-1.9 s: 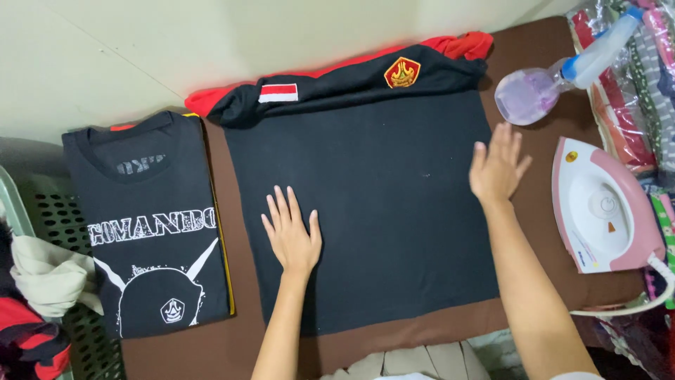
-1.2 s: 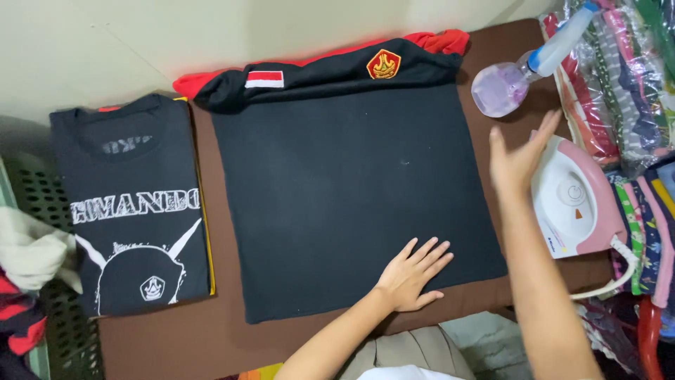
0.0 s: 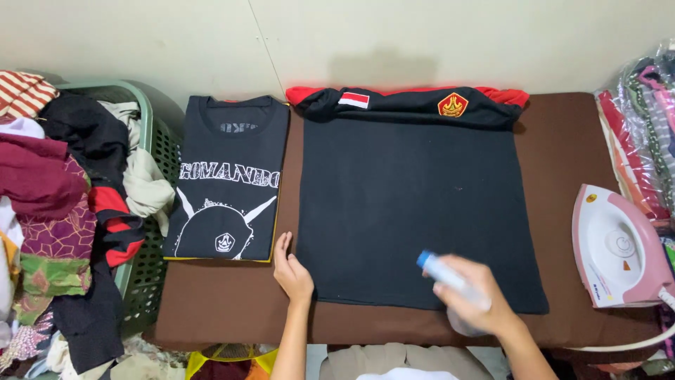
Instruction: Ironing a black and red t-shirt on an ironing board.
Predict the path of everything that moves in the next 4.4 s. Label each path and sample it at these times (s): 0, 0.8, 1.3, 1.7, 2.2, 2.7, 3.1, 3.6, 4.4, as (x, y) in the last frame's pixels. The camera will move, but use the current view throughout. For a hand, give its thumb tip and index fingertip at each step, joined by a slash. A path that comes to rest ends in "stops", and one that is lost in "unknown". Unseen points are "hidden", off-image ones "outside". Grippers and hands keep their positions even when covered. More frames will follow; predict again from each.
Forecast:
pink and white iron: (620, 248) (620, 248) (620, 248) (620, 248) (618, 232) (583, 227) (469, 212) (469, 212) (461, 235)
clear spray bottle with blue nozzle: (459, 298) (545, 316) (602, 182) (585, 125) (584, 119) stops
left hand: (289, 257)/(283, 233) (299, 251)/(293, 231) (340, 228)/(315, 212) (363, 219)/(339, 202) stops
right hand: (439, 286)/(432, 276) (533, 303)/(523, 285) (599, 160)/(617, 143) (582, 112)/(624, 94) (597, 218)/(629, 205) (582, 217)/(609, 201) (450, 206)/(458, 183) (454, 203)/(466, 182) (449, 230)/(457, 206)

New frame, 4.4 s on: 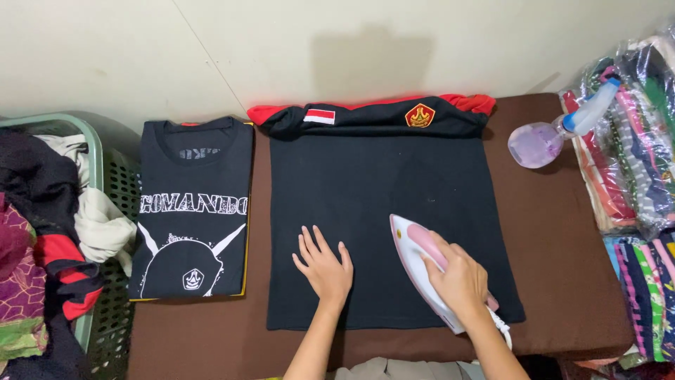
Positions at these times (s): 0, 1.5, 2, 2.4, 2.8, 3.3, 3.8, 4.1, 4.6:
pink and white iron: (436, 272) (375, 154) (392, 211) (403, 210) (393, 256) (364, 299) (328, 234) (311, 240) (303, 171)
left hand: (339, 243)/(313, 227) (338, 241)/(311, 224) (335, 240)/(309, 225) (333, 242)/(311, 226) (332, 246)/(309, 229) (304, 276)/(285, 255) (304, 279)/(280, 258) (313, 264)/(287, 243) (323, 253)/(291, 232)
right hand: (426, 254)/(433, 228) (410, 159)/(415, 151) (426, 229)/(425, 219) (426, 209)/(432, 198) (433, 254)/(433, 241) (406, 304)/(397, 293) (426, 227)/(430, 212) (394, 242)/(396, 227) (374, 182)/(379, 176)

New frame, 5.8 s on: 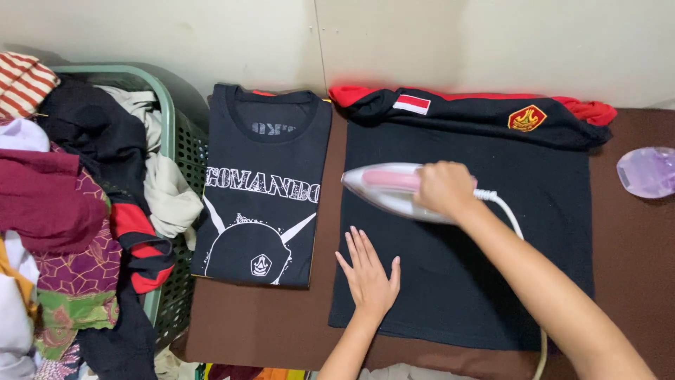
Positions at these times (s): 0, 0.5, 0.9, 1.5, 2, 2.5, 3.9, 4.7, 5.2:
pink and white iron: (404, 190) (408, 188) (429, 196) (481, 227) (449, 290) (417, 277) (394, 306) (507, 294) (478, 277)
left hand: (397, 258)/(360, 233) (389, 263)/(352, 240) (376, 282)/(342, 256) (358, 290)/(340, 265) (349, 289)/(342, 266) (348, 290)/(341, 267) (333, 314)/(319, 297) (410, 276)/(397, 248) (417, 276)/(399, 245)
right hand: (422, 187)/(424, 176) (421, 186)/(427, 175) (439, 195)/(445, 186) (495, 230)/(499, 221) (468, 299)/(468, 283) (434, 282)/(441, 270) (411, 313)/(413, 302) (530, 304)/(543, 290) (493, 288)/(503, 279)

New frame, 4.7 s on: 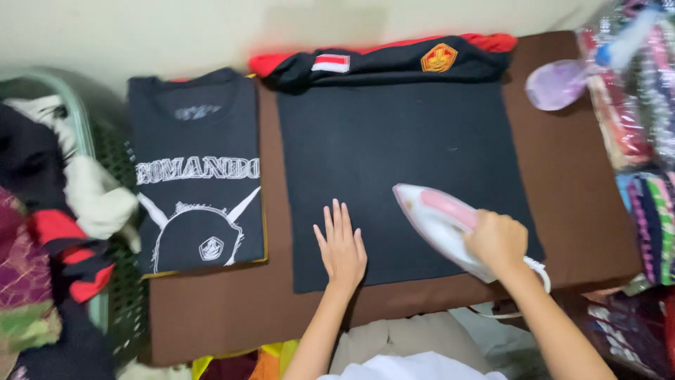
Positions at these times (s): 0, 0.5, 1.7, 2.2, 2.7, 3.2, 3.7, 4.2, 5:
pink and white iron: (448, 229) (418, 219) (435, 179) (403, 147) (400, 221) (347, 166) (324, 176) (333, 200) (445, 181)
left hand: (356, 231)/(339, 207) (364, 230)/(341, 204) (342, 221)/(308, 197) (341, 221)/(307, 198) (337, 221)/(303, 199) (333, 224)/(294, 205) (322, 245)/(275, 232) (318, 246)/(283, 228) (351, 200)/(322, 174)
right hand: (468, 232)/(478, 218) (433, 226)/(442, 216) (441, 179)/(454, 170) (407, 146)/(419, 138) (398, 222)/(405, 205) (344, 159)/(348, 148) (321, 168)/(321, 162) (331, 194)/(332, 189) (452, 169)/(454, 158)

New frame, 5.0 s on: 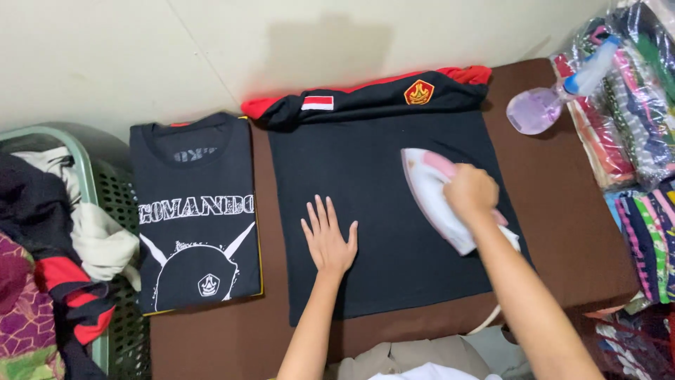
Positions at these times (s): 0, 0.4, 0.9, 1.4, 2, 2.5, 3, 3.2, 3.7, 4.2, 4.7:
black and red t-shirt: (388, 195) (388, 195) (388, 195) (388, 195) (388, 195) (404, 203) (400, 212) (394, 205) (392, 215) (384, 217) (391, 212)
pink and white iron: (445, 198) (471, 215) (455, 233) (575, 211) (596, 205) stops
left hand: (354, 222)/(325, 198) (351, 220)/(325, 197) (341, 217)/(323, 196) (334, 217)/(314, 203) (295, 256)/(288, 259) (299, 286)/(294, 291) (329, 376)/(303, 378) (313, 371)/(295, 379) (297, 338)/(292, 344) (301, 303)/(287, 306) (292, 196)/(278, 200)
right hand: (451, 186)/(451, 176) (478, 203)/(487, 196) (467, 222)/(469, 217) (579, 196)/(597, 196) (505, 219)/(516, 219) (535, 254)/(533, 251) (553, 332)/(554, 330) (555, 298)/(560, 297) (536, 284)/(550, 299) (513, 231)/(519, 240) (488, 160)/(498, 173)

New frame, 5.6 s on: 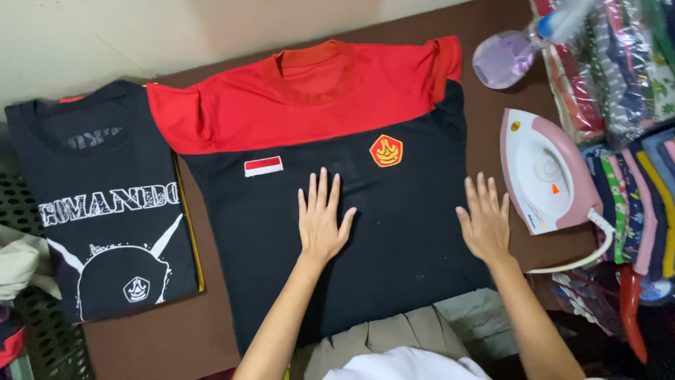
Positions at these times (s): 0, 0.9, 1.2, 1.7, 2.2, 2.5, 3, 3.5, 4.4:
pink and white iron: (547, 172) (355, 253) (410, 231) (366, 261) (415, 225) (423, 218) (410, 176) (395, 147) (354, 179)
left hand: (356, 212)/(339, 178) (274, 242)/(250, 223) (275, 243)/(251, 223) (272, 243)/(249, 224) (294, 196)/(270, 180) (324, 119)/(317, 94) (334, 82)/(326, 74) (283, 129)/(267, 106) (245, 203)/(220, 184)
right hand: (454, 212)/(464, 182) (368, 268)/(362, 243) (422, 241)/(431, 224) (383, 271)/(375, 245) (443, 231)/(434, 213) (429, 228)/(431, 200) (409, 169)/(417, 145) (381, 148)/(389, 128) (344, 195)/(329, 174)

